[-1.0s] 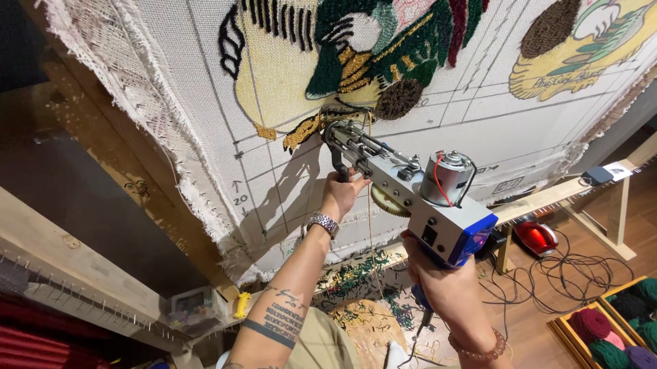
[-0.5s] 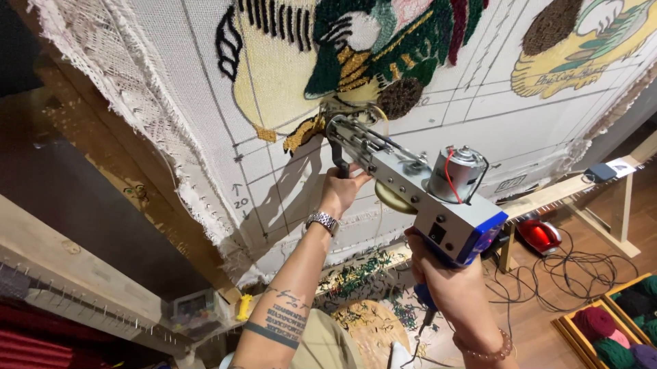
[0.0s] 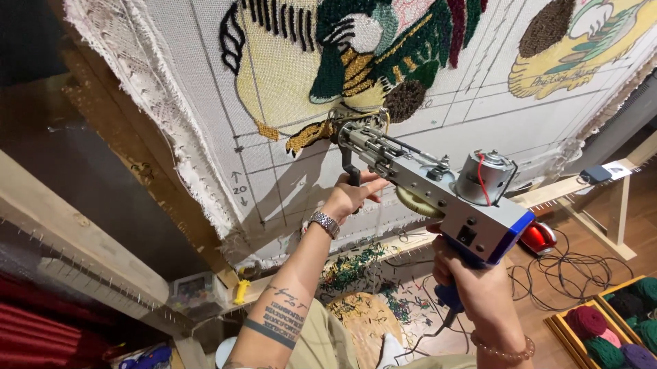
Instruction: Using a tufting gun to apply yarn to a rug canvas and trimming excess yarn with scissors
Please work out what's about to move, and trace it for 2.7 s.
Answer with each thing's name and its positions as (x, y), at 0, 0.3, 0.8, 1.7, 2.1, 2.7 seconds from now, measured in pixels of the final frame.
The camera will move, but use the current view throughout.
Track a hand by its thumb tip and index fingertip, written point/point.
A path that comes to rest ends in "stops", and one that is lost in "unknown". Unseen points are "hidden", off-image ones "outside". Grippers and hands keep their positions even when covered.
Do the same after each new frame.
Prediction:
silver and blue tufting gun: (450, 201) (470, 216) (488, 229) (488, 231) (474, 220) (450, 208)
left hand: (388, 182)/(383, 177) (395, 193)/(395, 193) (405, 205)/(406, 204) (343, 149)/(344, 151) (380, 215)/(385, 194) (387, 191)/(385, 187)
right hand: (438, 246)/(430, 229) (460, 267)/(459, 262) (477, 278)/(474, 268) (479, 280)/(481, 273) (468, 278)/(464, 268) (441, 254)/(438, 242)

